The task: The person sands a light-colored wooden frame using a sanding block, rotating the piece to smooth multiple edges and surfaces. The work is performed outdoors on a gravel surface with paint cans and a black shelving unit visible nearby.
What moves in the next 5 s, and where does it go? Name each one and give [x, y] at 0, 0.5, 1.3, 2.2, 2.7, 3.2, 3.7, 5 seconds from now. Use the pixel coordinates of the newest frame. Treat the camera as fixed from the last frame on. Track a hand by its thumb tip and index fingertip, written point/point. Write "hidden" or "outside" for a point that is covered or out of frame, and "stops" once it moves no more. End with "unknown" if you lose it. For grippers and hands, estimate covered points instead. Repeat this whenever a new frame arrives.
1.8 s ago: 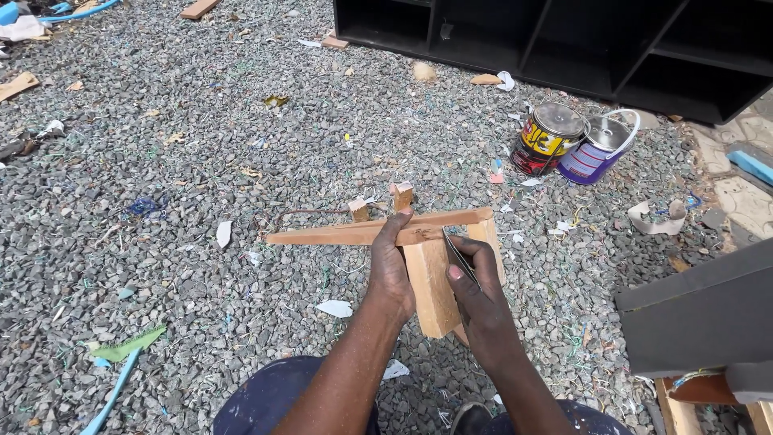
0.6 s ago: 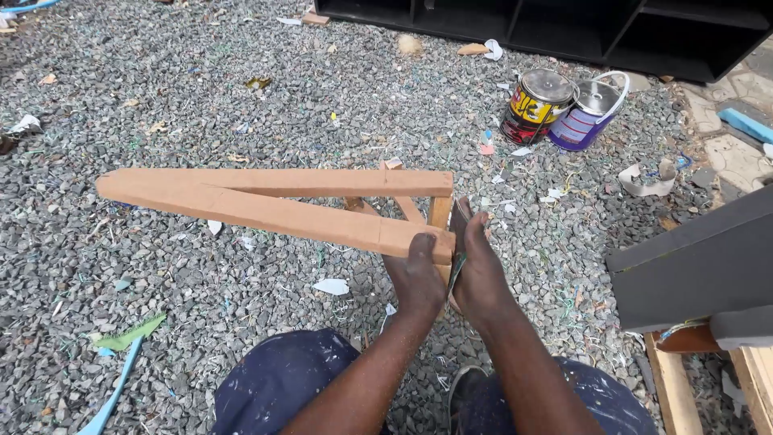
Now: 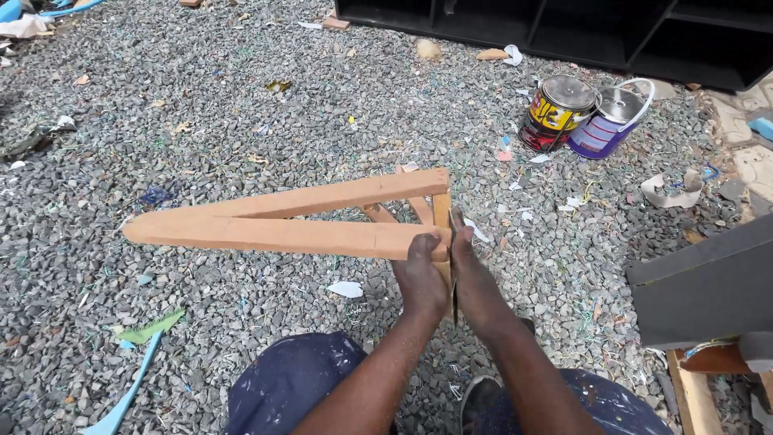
V-shaped light wooden frame: [324, 238] [337, 228] [336, 222] [341, 218] [341, 217] [348, 224] [355, 235] [365, 224]
folded dark sandpaper with teal backing: [454, 266] [450, 264] [456, 265] [480, 265] [459, 290] [457, 270] [445, 253] [505, 223]
left hand: [433, 237]/[432, 232] [425, 225]/[422, 220] [429, 225]/[433, 233] [458, 248]/[436, 223] [444, 243]/[428, 228] [439, 236]/[436, 231] [430, 224]/[438, 224] [448, 237]/[450, 248]
right hand: [468, 227]/[449, 207] [447, 270]/[452, 230] [447, 265]/[461, 224] [519, 236]/[490, 208] [474, 237]/[472, 221] [465, 224]/[471, 212] [461, 226]/[453, 210] [567, 195]/[539, 179]

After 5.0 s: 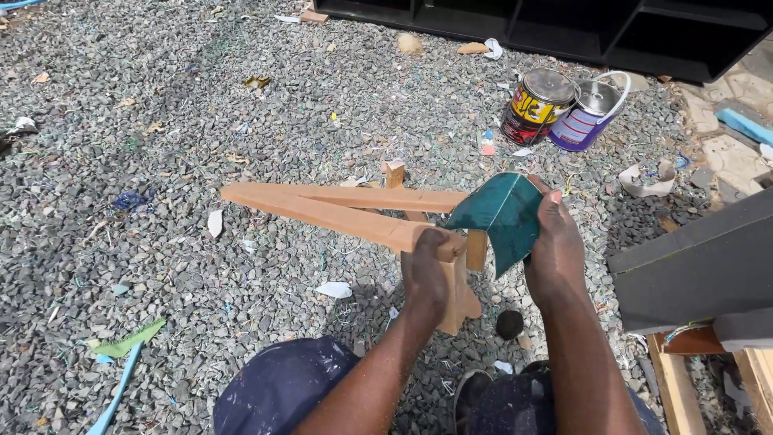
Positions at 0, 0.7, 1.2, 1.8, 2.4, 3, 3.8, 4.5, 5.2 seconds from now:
V-shaped light wooden frame: [356, 221] [364, 230] [362, 233] [369, 220] [367, 242] [359, 243] [345, 223] [375, 214] [340, 200]
folded dark sandpaper with teal backing: [498, 217] [458, 237] [501, 245] [490, 236] [492, 244] [480, 245] [478, 254] [520, 311] [508, 287]
left hand: [441, 232]/[442, 243] [416, 212]/[432, 220] [416, 214]/[434, 224] [469, 244]/[473, 259] [466, 258]/[466, 268] [454, 255]/[451, 262] [457, 278]/[448, 255] [434, 210]/[449, 219] [430, 210]/[429, 212]
right hand: [560, 189]/[530, 173] [443, 250]/[439, 213] [519, 215]/[532, 201] [499, 202]/[512, 209] [521, 200]/[524, 215] [505, 213]/[511, 227] [480, 213]/[473, 229] [478, 240]/[482, 229] [526, 217]/[512, 225]

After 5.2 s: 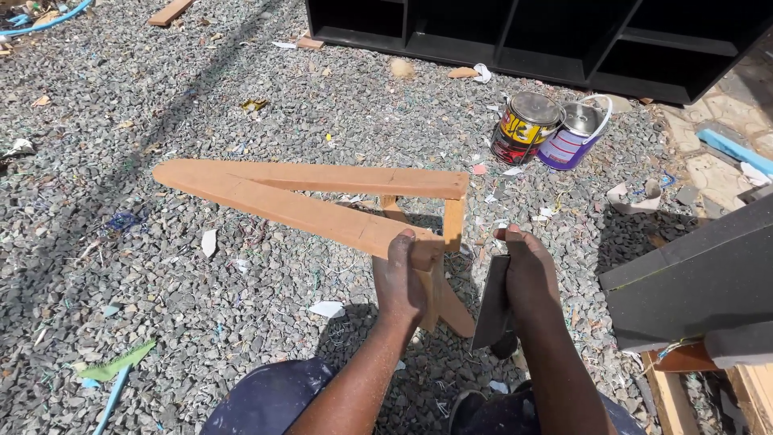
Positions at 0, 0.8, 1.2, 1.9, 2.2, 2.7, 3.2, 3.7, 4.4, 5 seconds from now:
V-shaped light wooden frame: [326, 219] [339, 242] [322, 245] [305, 224] [301, 219] [318, 234] [303, 236] [315, 208] [315, 181] [312, 175]
folded dark sandpaper with teal backing: [493, 302] [461, 310] [461, 295] [431, 267] [449, 254] [409, 285] [432, 264] [442, 265] [426, 250] [441, 235]
left hand: [413, 227]/[414, 230] [405, 231]/[406, 240] [388, 230]/[392, 239] [380, 216]/[397, 263] [385, 223]/[398, 255] [357, 222]/[378, 224] [401, 241]/[397, 233] [412, 248]/[419, 241] [377, 210]/[385, 262] [367, 215]/[377, 263]
right hand: [507, 233]/[494, 240] [439, 269]/[450, 242] [458, 250]/[466, 255] [437, 288]/[427, 242] [440, 283]/[427, 234] [405, 317]/[399, 253] [438, 236]/[438, 214] [455, 229]/[421, 221] [446, 287]/[414, 246] [461, 260]/[427, 225]

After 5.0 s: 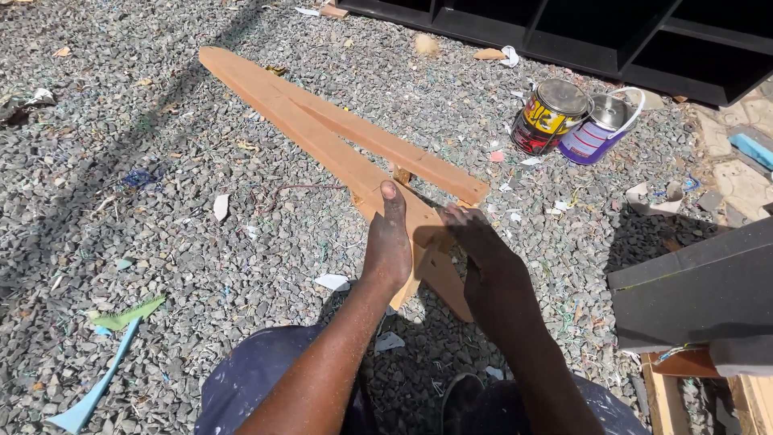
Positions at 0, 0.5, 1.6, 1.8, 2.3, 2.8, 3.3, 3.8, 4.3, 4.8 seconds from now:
V-shaped light wooden frame: [332, 155] [336, 179] [294, 207] [287, 206] [302, 214] [314, 227] [311, 219] [352, 224] [411, 243] [442, 256]
folded dark sandpaper with teal backing: [457, 226] [458, 237] [438, 282] [428, 275] [424, 256] [425, 265] [426, 257] [465, 239] [529, 241] [550, 226]
left hand: [384, 199]/[389, 248] [394, 188]/[394, 245] [416, 224]/[414, 217] [402, 223]/[394, 209] [386, 222]/[371, 210] [381, 235]/[376, 228] [396, 230]/[388, 223] [420, 216]/[440, 222] [468, 269]/[465, 291] [476, 233]/[468, 268]
right hand: [474, 253]/[443, 215] [454, 283]/[440, 226] [454, 256]/[445, 228] [440, 276]/[429, 241] [436, 264]/[434, 230] [425, 272]/[423, 233] [432, 264]/[427, 234] [424, 263]/[444, 206] [491, 268]/[509, 212] [556, 225]/[558, 211]

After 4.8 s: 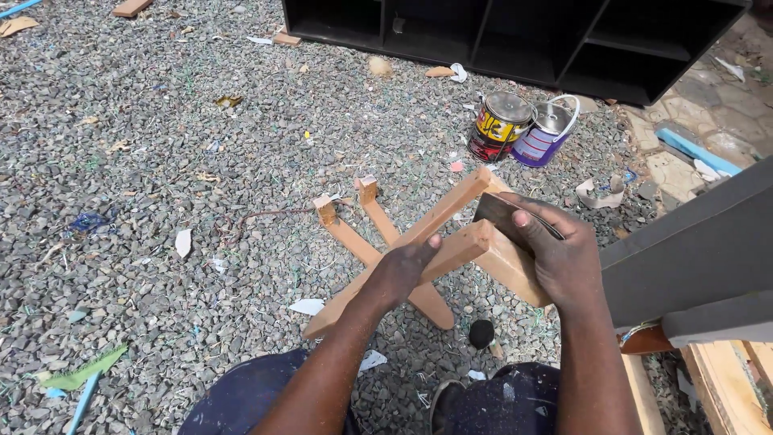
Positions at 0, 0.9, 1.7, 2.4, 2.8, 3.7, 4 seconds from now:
V-shaped light wooden frame: [411, 256] [378, 252] [351, 270] [358, 272] [374, 264] [378, 272] [384, 244]
folded dark sandpaper with teal backing: [505, 217] [468, 248] [346, 281] [382, 278] [394, 279] [414, 293] [376, 292]
left hand: [440, 231]/[438, 265] [381, 215]/[392, 218] [305, 231]/[314, 231] [318, 223]/[321, 223] [325, 213]/[351, 227] [339, 230]/[345, 238] [364, 227]/[370, 241]
right hand: [510, 215]/[511, 203] [486, 270]/[505, 238] [340, 303]/[339, 266] [383, 312]/[376, 269] [390, 292]/[394, 262] [406, 307]/[408, 279] [371, 291]/[370, 268]

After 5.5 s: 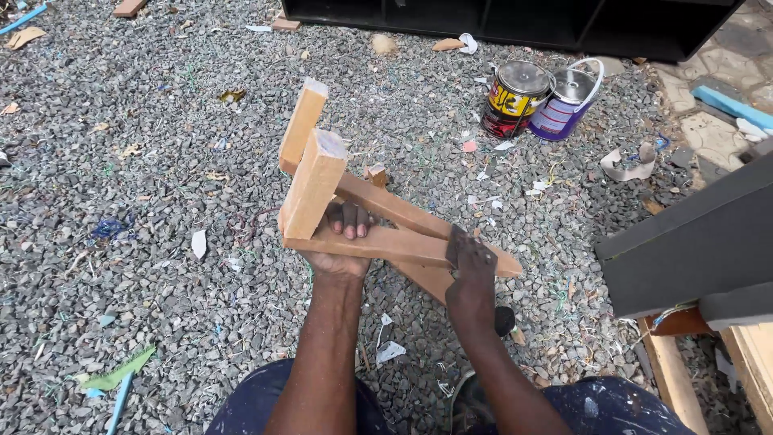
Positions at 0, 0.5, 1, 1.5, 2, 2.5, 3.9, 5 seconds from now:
V-shaped light wooden frame: [380, 242] [373, 277] [392, 254] [401, 244] [400, 241] [393, 244] [368, 243] [392, 251]
folded dark sandpaper with teal backing: [461, 248] [477, 228] [491, 210] [475, 241] [501, 172] [519, 192] [448, 264] [452, 227]
left hand: [292, 213]/[336, 232] [300, 231]/[316, 253] [305, 199]/[382, 199] [377, 187]/[401, 223] [387, 188]/[382, 233] [375, 189]/[399, 230] [327, 183]/[358, 207] [394, 198]/[373, 180]
right hand: [464, 270]/[462, 238] [491, 251]/[473, 214] [460, 229]/[466, 231] [475, 242]/[487, 236] [501, 164]/[525, 179] [516, 183]/[553, 202] [446, 260]/[457, 253] [430, 255]/[439, 236]

